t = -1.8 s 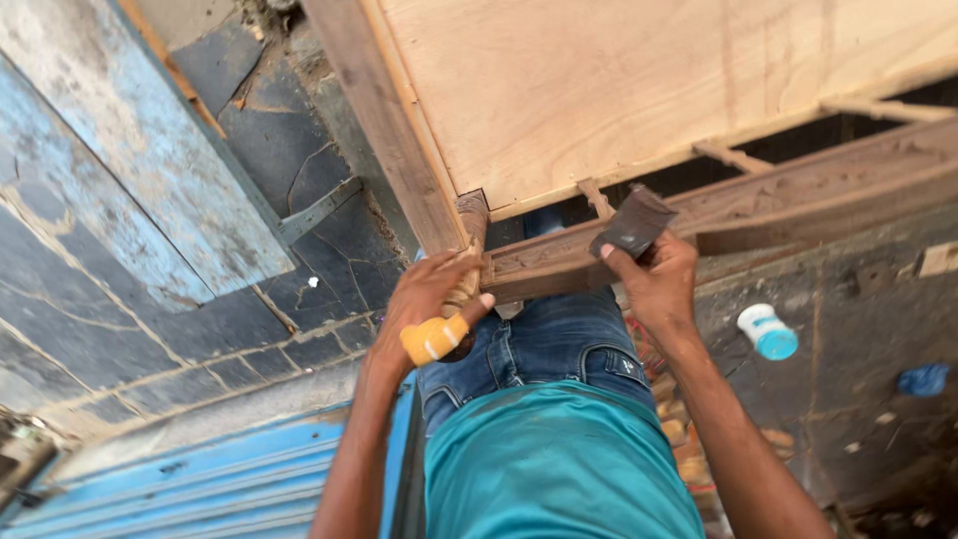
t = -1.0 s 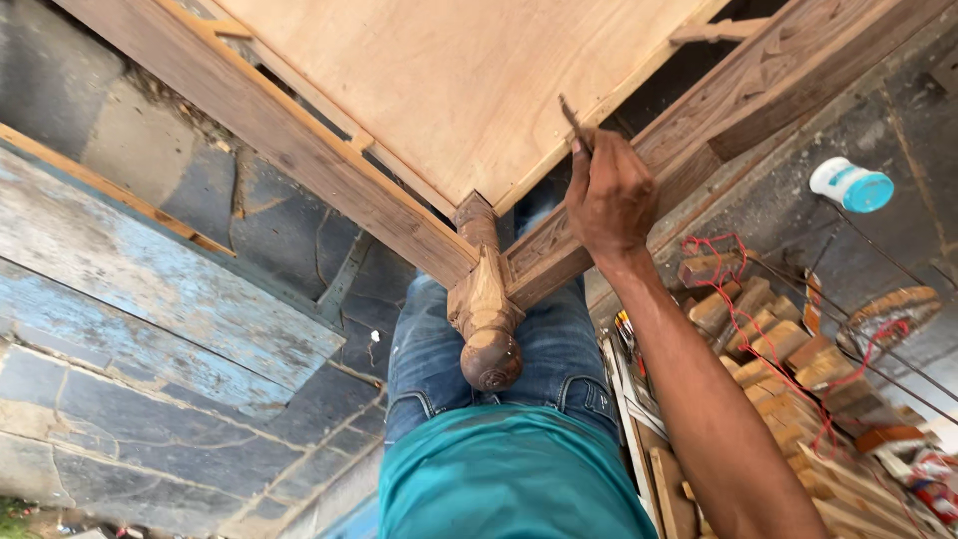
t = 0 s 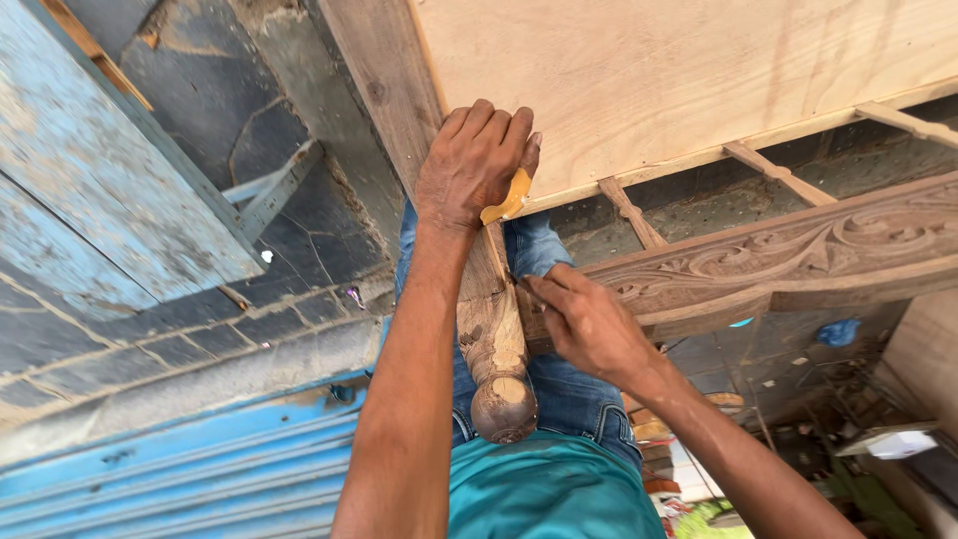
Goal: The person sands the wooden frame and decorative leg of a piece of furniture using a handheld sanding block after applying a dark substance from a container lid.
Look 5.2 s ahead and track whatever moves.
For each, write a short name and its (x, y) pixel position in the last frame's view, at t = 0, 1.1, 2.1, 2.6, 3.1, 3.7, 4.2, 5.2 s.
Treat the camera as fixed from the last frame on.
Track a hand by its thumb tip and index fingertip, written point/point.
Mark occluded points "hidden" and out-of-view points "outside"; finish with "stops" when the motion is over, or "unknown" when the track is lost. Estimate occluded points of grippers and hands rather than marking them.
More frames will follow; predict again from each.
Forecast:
dark flat rectangular scraper: (533, 289) (509, 287) (502, 286) (498, 285) (528, 289) (533, 302) (535, 309) (547, 335)
right hand: (551, 312)/(532, 282) (534, 285)/(520, 282) (521, 361)/(510, 343) (527, 297)/(523, 296) (561, 316)/(531, 302) (555, 317)/(529, 292) (565, 329)/(533, 306) (533, 339)/(528, 327)

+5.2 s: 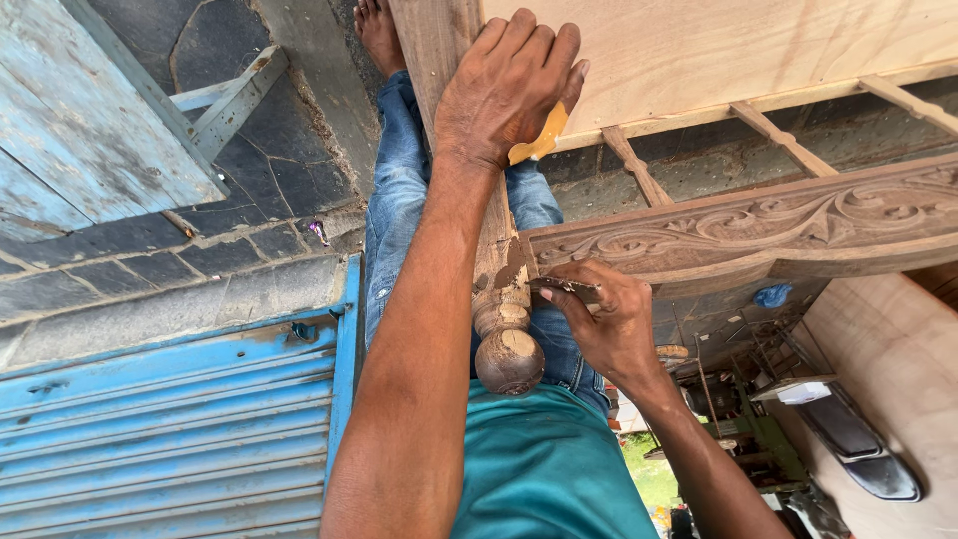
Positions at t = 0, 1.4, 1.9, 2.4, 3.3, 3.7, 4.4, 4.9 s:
dark flat rectangular scraper: (566, 289) (556, 298) (527, 314) (557, 263) (545, 273) (557, 267) (539, 262) (531, 249)
right hand: (549, 292)/(547, 280) (565, 306)/(549, 280) (552, 294)/(549, 282) (549, 280)/(546, 264) (553, 277)/(547, 260) (550, 284)/(551, 273) (542, 278)/(554, 276) (538, 274)/(543, 250)

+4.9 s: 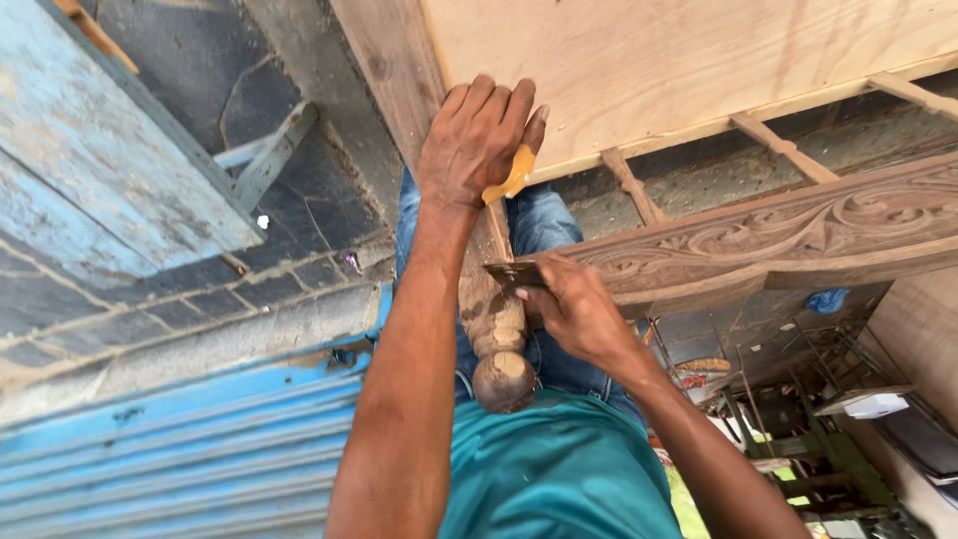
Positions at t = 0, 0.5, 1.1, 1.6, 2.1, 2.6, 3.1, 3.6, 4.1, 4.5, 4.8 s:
dark flat rectangular scraper: (515, 275) (519, 284) (524, 286) (547, 303) (540, 298) (516, 302) (503, 302) (526, 332) (537, 322) (525, 315) (517, 329)
left hand: (541, 106)/(521, 84) (542, 107)/(522, 86) (543, 106)/(525, 82) (543, 109)/(526, 86) (543, 106)/(524, 84) (543, 110)/(525, 84) (542, 111)/(524, 85) (543, 113)/(527, 88) (403, 166)/(395, 142) (254, 284)/(243, 272) (265, 285)/(255, 274)
right hand: (522, 298)/(527, 275) (528, 305)/(526, 280) (532, 307)/(527, 294) (544, 312)/(547, 301) (537, 310)/(564, 318) (521, 316)/(531, 304) (527, 321)/(525, 308) (526, 337)/(528, 326) (518, 330)/(522, 315) (525, 311)/(544, 315) (514, 337)/(523, 333)

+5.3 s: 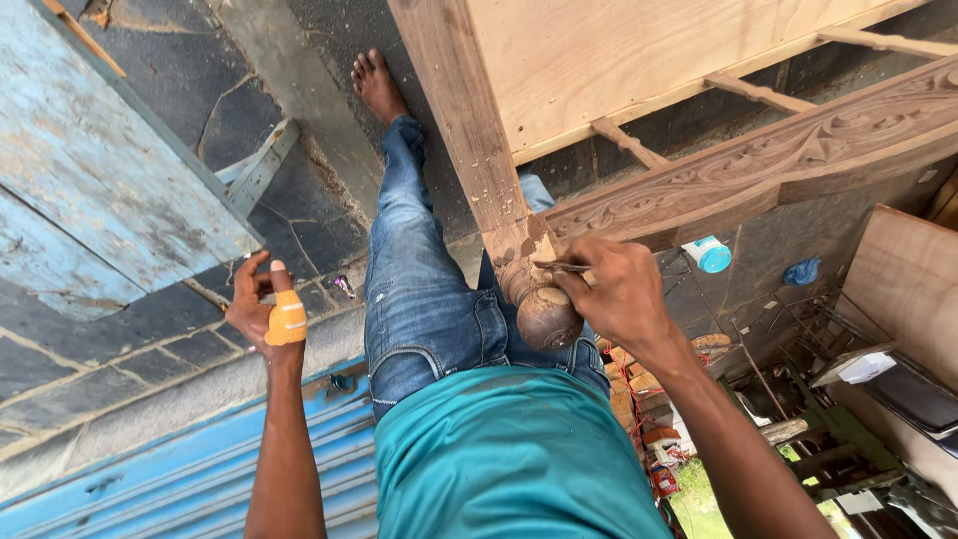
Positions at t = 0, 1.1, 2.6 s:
dark flat rectangular scraper: (561, 266) (570, 255) (647, 197)
left hand: (278, 265)/(266, 255) (290, 271)/(278, 260) (338, 191)/(325, 175)
right hand: (557, 270)/(568, 262) (560, 266)/(577, 257) (628, 199)/(640, 218)

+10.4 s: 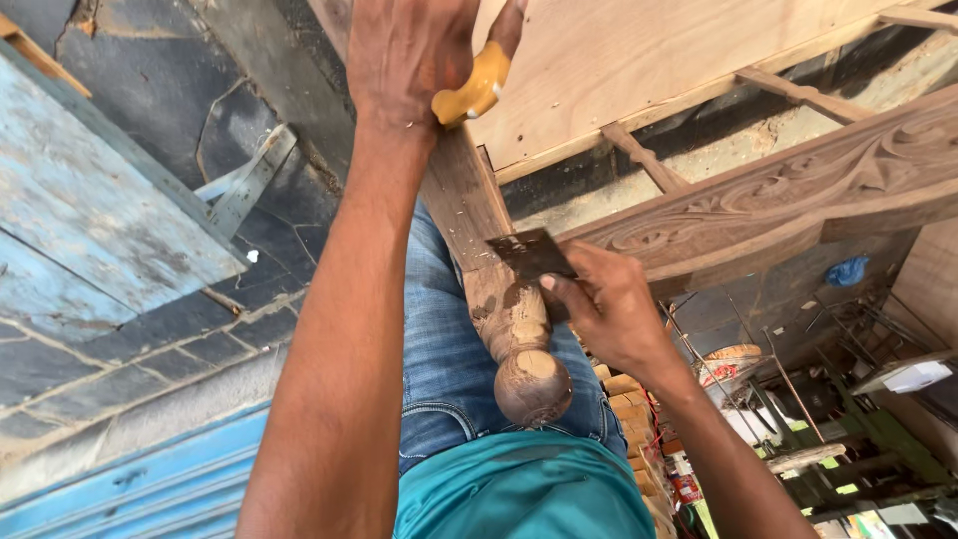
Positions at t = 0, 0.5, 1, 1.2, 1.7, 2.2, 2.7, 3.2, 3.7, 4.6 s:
dark flat rectangular scraper: (531, 256) (537, 249) (510, 277) (525, 265) (526, 263) (543, 235) (566, 239) (548, 307) (577, 259) (556, 284)
left hand: outside/(464, 1) outside/(463, 8) outside/(460, 6) outside/(461, 5) outside outside outside outside/(457, 6) outside outside/(455, 14)
right hand: (554, 281)/(546, 273) (547, 279)/(549, 273) (534, 289)/(547, 287) (540, 281)/(541, 278) (547, 280)/(553, 277) (558, 270)/(559, 263) (568, 263)/(567, 262) (559, 291)/(539, 281) (578, 271)/(563, 258) (573, 280)/(550, 264)

